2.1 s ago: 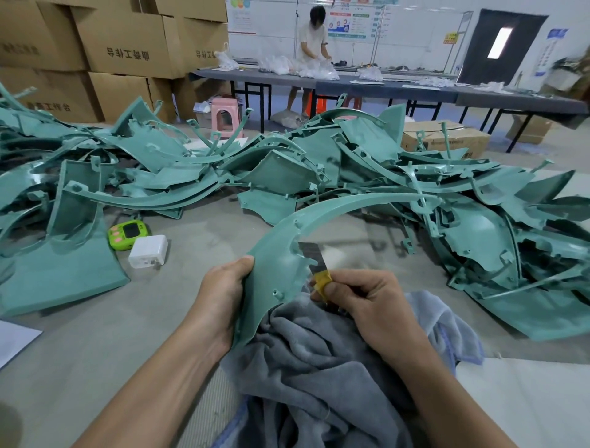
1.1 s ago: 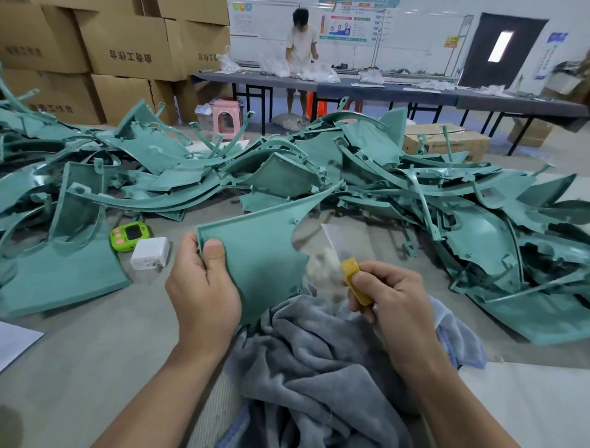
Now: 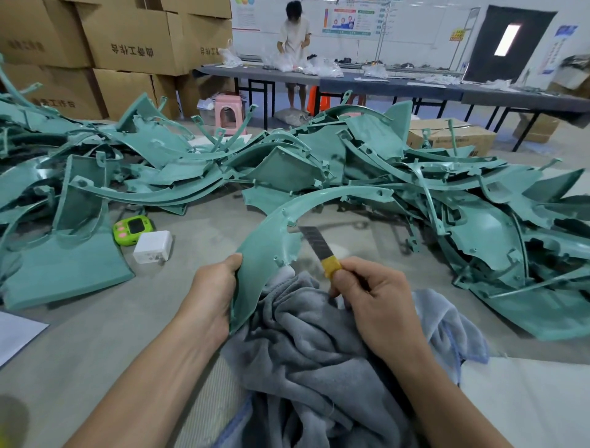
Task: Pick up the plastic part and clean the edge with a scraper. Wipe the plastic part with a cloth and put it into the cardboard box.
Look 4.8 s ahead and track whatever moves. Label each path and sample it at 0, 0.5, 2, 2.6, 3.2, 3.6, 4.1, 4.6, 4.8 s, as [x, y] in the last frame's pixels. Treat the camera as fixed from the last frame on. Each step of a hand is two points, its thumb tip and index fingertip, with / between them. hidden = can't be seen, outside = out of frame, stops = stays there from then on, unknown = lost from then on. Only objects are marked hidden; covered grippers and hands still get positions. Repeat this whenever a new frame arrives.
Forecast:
green curved plastic part: [265, 251] [267, 260] [243, 238] [266, 234] [252, 237] [277, 248] [276, 265] [254, 276] [232, 269]
yellow-handled scraper knife: [328, 261] [308, 277] [357, 286] stops
grey-blue cloth: [318, 360] [318, 360] [296, 353] [332, 338] [261, 360] [296, 328] [343, 309] [297, 352] [290, 367]
left hand: [244, 256]/[259, 268] [242, 255]/[252, 264] [221, 234]/[229, 221] [251, 236]/[293, 249] [257, 235]/[286, 253] [281, 265]/[288, 265] [267, 245]/[277, 238] [249, 248]/[271, 267] [230, 243]/[258, 251]
right hand: [332, 270]/[330, 287] [315, 283]/[316, 303] [284, 368]/[287, 293] [251, 305]/[263, 261] [281, 231]/[279, 243] [336, 209]/[331, 216] [379, 220]/[369, 217] [286, 250]/[285, 260] [273, 282]/[271, 288]

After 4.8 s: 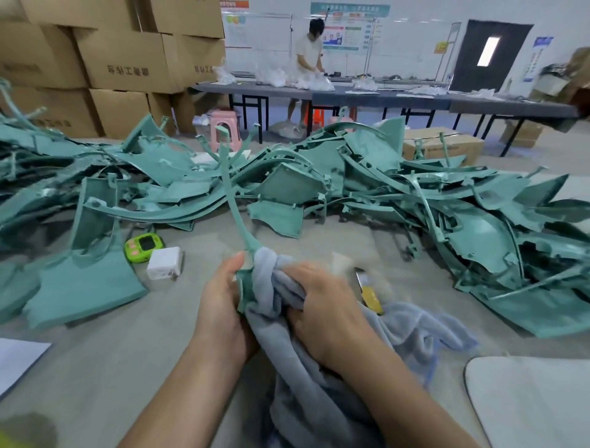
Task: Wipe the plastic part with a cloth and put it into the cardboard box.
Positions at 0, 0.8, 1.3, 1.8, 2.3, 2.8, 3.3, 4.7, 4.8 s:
green curved plastic part: [246, 282] [248, 287] [270, 299] [280, 326] [280, 375] [263, 354] [274, 288] [260, 254] [247, 253]
grey-blue cloth: [313, 369] [309, 373] [326, 367] [335, 361] [329, 354] [318, 367] [320, 394] [345, 371] [345, 371]
left hand: [244, 256]/[270, 264] [260, 268]/[293, 263] [275, 277]/[305, 274] [287, 324]/[318, 301] [293, 313]/[316, 295] [279, 323]/[303, 289] [268, 321]/[290, 261] [240, 246]/[249, 242] [225, 244]/[231, 234]
right hand: [286, 292]/[285, 299] [283, 309]/[280, 268] [324, 269]/[326, 280] [319, 273]/[314, 275] [298, 239]/[298, 243] [304, 284]/[298, 294] [299, 326]/[296, 324] [333, 271]/[338, 252] [356, 269]/[346, 250]

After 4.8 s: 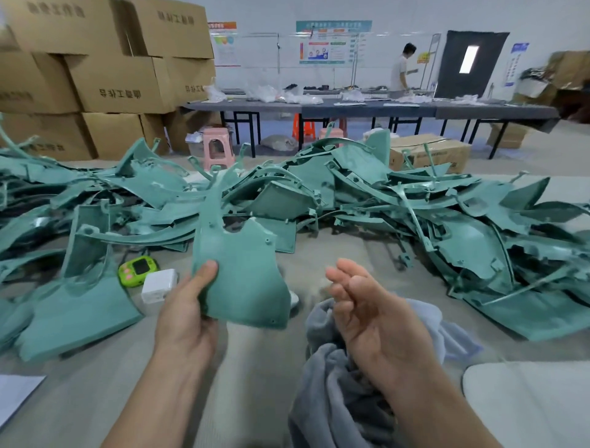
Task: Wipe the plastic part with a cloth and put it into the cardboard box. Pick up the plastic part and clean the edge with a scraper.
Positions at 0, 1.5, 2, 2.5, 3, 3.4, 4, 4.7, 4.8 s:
green curved plastic part: [240, 272] [385, 255] outside hidden hidden hidden hidden hidden hidden
left hand: [218, 265]/[223, 255] [359, 237]/[375, 213] outside unknown
right hand: [346, 285]/[336, 266] [414, 249]/[404, 219] unknown

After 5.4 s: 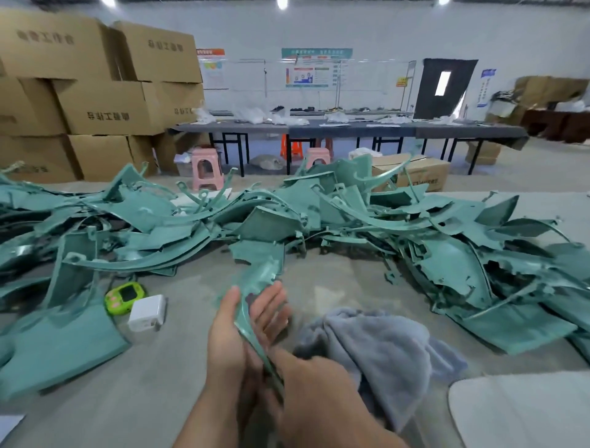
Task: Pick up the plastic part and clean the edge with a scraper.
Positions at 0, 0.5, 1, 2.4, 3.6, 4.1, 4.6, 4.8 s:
green curved plastic part: [255, 288] [156, 225] [282, 310] [298, 311] [303, 303] [303, 302] [321, 339] [315, 343]
yellow-handled scraper knife: hidden hidden [417, 316] [414, 323] [352, 292] [346, 294] [364, 297] [357, 303]
grey-blue cloth: [373, 356] [341, 385] [465, 403] [505, 388] stops
left hand: [245, 287]/[276, 287] [162, 255]/[180, 284] [259, 339]/[259, 333] [280, 323]/[280, 318] [281, 319]/[290, 309] [278, 320]/[281, 295] [290, 349]/[310, 334] [270, 368]/[308, 326]
right hand: [246, 382]/[258, 350] [334, 349]/[333, 345] [456, 338]/[464, 337] [430, 319]/[417, 319] [357, 299]/[355, 319] [345, 307]/[344, 329] [363, 310]/[343, 316] [351, 320]/[343, 323]

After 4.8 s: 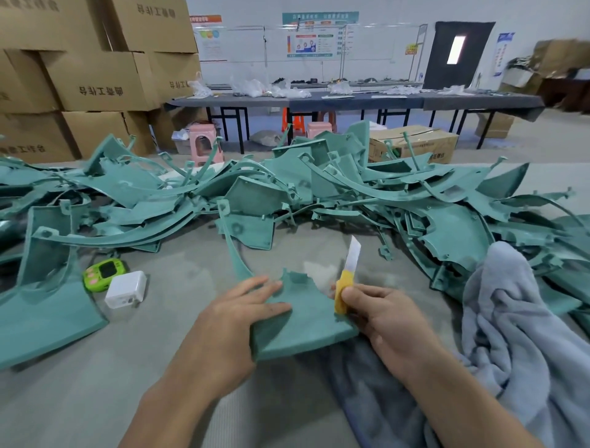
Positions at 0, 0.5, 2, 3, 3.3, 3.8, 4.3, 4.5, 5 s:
green curved plastic part: [297, 319] [290, 293] [283, 286] [274, 319] [271, 322] [272, 323] [267, 321] [270, 324] [257, 308]
yellow-handled scraper knife: [347, 277] [356, 275] [325, 282] [348, 273] [327, 293] [322, 301] [313, 304] [321, 297] [346, 282]
left hand: [253, 344]/[294, 301] [303, 337]/[310, 280] [268, 286]/[282, 280] [235, 272]/[251, 297] [238, 272]/[256, 291] [241, 275]/[263, 283] [234, 272]/[260, 281] [237, 273]/[263, 281] [215, 270]/[240, 273]
right hand: [339, 295]/[330, 298] [351, 286]/[331, 283] [331, 294]/[343, 322] [351, 285]/[344, 287] [332, 304]/[321, 297] [323, 311]/[314, 302] [311, 323]/[298, 313] [320, 310]/[310, 302] [347, 295]/[338, 297]

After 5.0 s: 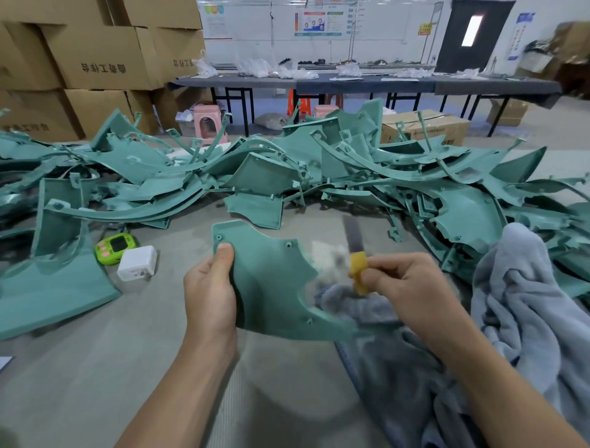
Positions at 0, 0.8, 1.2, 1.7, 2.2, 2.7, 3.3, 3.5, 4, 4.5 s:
green curved plastic part: [267, 282] [260, 283] [262, 287] [263, 291] [265, 292] [257, 290] [269, 270] [245, 259] [249, 258] [250, 260]
yellow-handled scraper knife: [357, 259] [322, 300] [327, 295] [336, 293] [338, 302] [349, 296] [394, 254] [368, 249] [366, 242] [357, 246]
left hand: [226, 244]/[252, 247] [239, 282]/[243, 275] [240, 280]/[243, 278] [241, 287]/[245, 281] [241, 283]/[246, 281] [230, 287]/[239, 278] [230, 244]/[241, 256] [210, 255]/[217, 251] [221, 254]/[231, 250] [223, 256]/[232, 254]
right hand: [357, 272]/[349, 272] [335, 308]/[340, 327] [339, 301]/[336, 315] [345, 298]/[352, 318] [349, 299]/[365, 320] [361, 297]/[375, 321] [404, 262]/[408, 286] [371, 262]/[369, 278] [371, 254]/[367, 268] [363, 258]/[363, 278]

